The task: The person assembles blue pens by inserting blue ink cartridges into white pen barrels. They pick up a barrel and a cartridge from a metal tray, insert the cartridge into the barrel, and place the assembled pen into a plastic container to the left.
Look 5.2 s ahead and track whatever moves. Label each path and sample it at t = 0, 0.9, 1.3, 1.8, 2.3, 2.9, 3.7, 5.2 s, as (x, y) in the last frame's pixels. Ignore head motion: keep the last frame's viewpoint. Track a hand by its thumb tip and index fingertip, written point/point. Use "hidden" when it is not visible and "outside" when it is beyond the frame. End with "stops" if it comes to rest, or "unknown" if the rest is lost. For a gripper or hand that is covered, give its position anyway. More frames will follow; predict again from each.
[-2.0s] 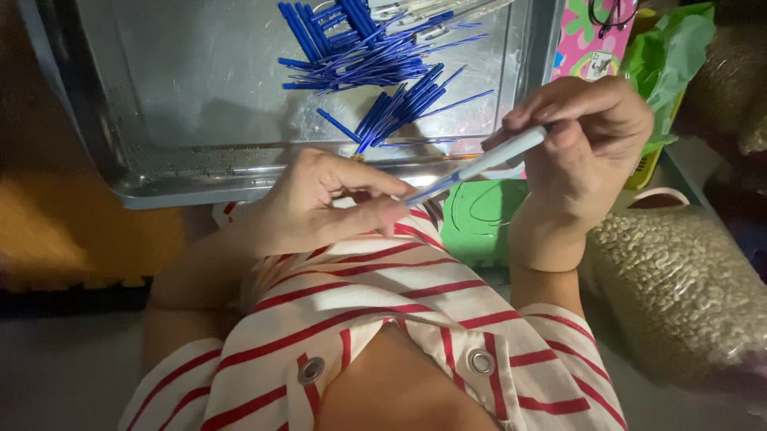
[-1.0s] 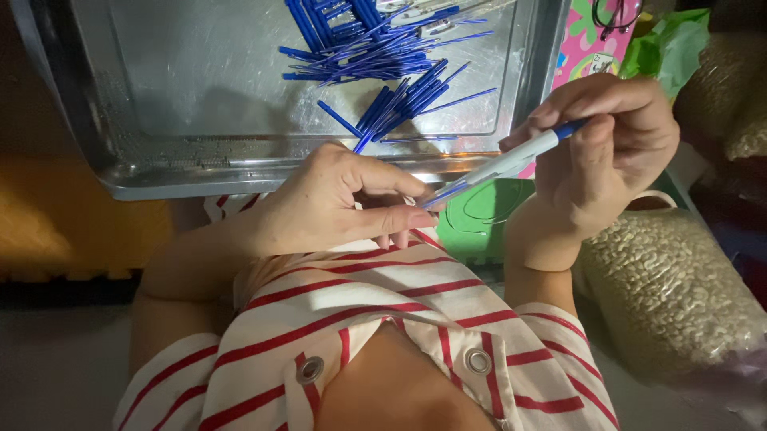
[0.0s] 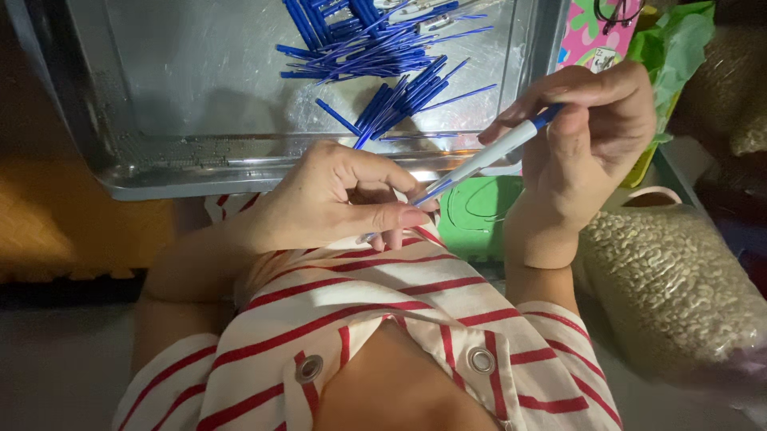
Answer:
white and clear pen with blue push button: (470, 168) (467, 169) (460, 137) (454, 133) (452, 138) (452, 154) (463, 164) (455, 154)
left hand: (422, 224)/(436, 210) (421, 224)/(435, 211) (420, 204)/(427, 175) (416, 182)/(410, 171) (409, 194)/(412, 187) (416, 206)/(424, 193) (423, 216)/(428, 204) (416, 211)/(429, 198)
right hand: (572, 111)/(563, 97) (563, 116)/(545, 96) (478, 178)/(519, 53) (434, 157)/(426, 119) (414, 161)/(433, 99) (448, 179)/(540, 83) (547, 148)/(528, 104) (482, 162)/(500, 86)

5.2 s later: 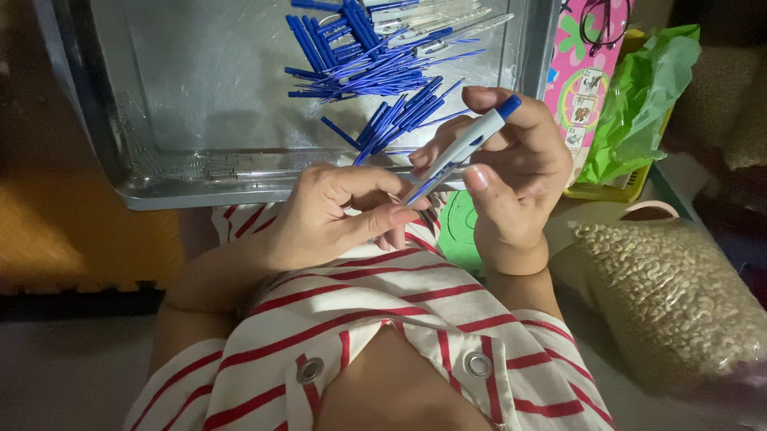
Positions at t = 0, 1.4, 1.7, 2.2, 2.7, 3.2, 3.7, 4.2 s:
white and clear pen with blue push button: (446, 164) (455, 170) (454, 173) (454, 175) (449, 168) (443, 164) (446, 169) (437, 147)
left hand: (411, 217)/(423, 206) (412, 226)/(429, 216) (413, 227)/(420, 224) (411, 228)/(423, 220) (417, 223)/(415, 226) (412, 217)/(410, 220) (417, 221)/(423, 213) (409, 184)/(405, 170)
right hand: (470, 170)/(485, 103) (531, 118)/(508, 112) (531, 123)/(512, 113) (534, 125)/(518, 106) (543, 103)/(534, 95) (523, 110)/(516, 89) (524, 143)/(509, 104) (410, 174)/(407, 150)

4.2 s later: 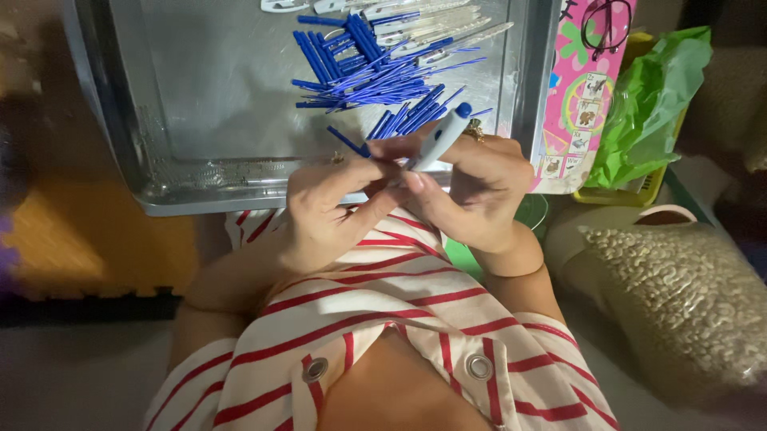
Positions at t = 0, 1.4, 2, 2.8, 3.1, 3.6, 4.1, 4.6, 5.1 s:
white and clear pen with blue push button: (429, 151) (412, 155) (424, 169) (420, 156) (421, 156) (441, 171) (425, 160) (283, 143) hidden
left hand: (405, 187)/(401, 174) (399, 202)/(401, 184) (409, 216)/(413, 202) (400, 189)/(385, 178) (402, 200)/(402, 185) (405, 216)/(418, 209) (396, 209)/(395, 203) (239, 147)/(290, 150) outside
right hand: (402, 177)/(400, 154) (383, 187)/(416, 121) (485, 157)/(453, 122) (408, 173)/(387, 160) (457, 168)/(444, 91) (534, 117)/(494, 99) (474, 177)/(432, 121) (407, 163)/(397, 101) (415, 161)/(404, 138)

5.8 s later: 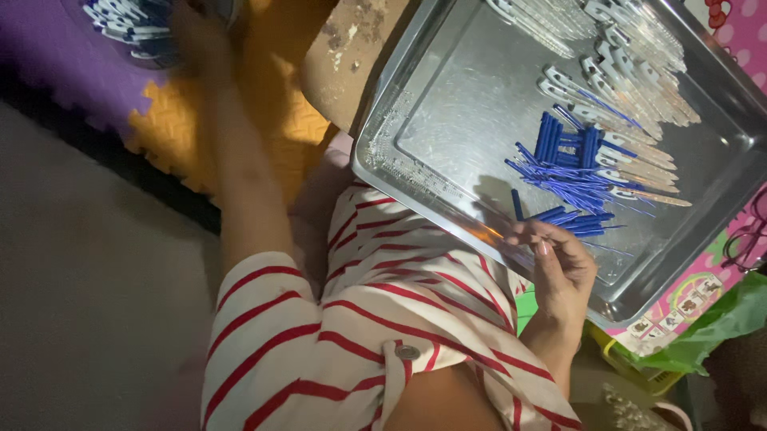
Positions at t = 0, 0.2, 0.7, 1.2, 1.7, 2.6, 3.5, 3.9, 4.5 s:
clear plastic container of pens: (150, 24) (161, 29) (195, 19) stops
thin blue ink cartridge: hidden hidden hidden hidden hidden hidden hidden (608, 223) (618, 272)
left hand: (204, 5)/outside (214, 27)/(201, 16) (236, 57)/(223, 61) outside outside (518, 235)/(537, 226) (442, 177)/(442, 173) (461, 157)/(468, 149) (523, 234)/(539, 227)
right hand: (540, 246)/(534, 227) (537, 242)/(530, 224) (524, 239)/(518, 223) (417, 242)/(393, 243) (431, 264)/(423, 250) (541, 288)/(540, 270) (617, 188)/(610, 177) (632, 230)/(626, 220) (654, 287)/(650, 276)

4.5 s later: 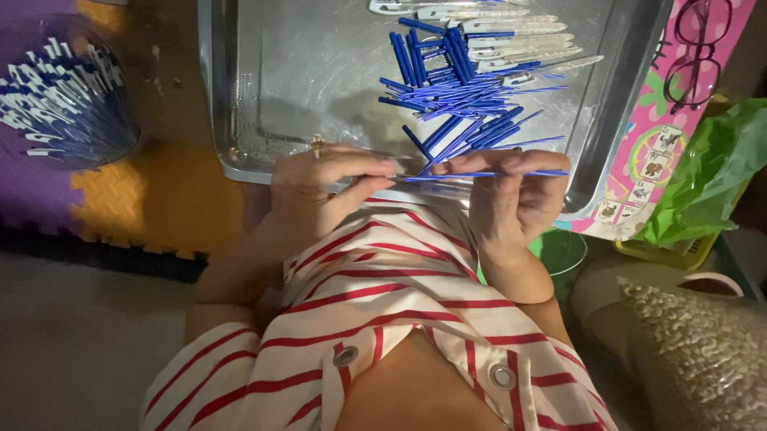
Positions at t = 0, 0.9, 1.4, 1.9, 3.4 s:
thin blue ink cartridge: (482, 175) (465, 171) (440, 202) (526, 175) (540, 151)
white and clear pen barrel: hidden hidden outside outside (527, 156)
left hand: (388, 175)/(391, 163) (397, 181)/(402, 174) (436, 211)/(455, 185) outside (469, 149)/(495, 133)
right hand: (515, 176)/(513, 165) (497, 169)/(492, 164) (461, 174)/(450, 177) (532, 169)/(531, 163) (566, 155)/(558, 144)

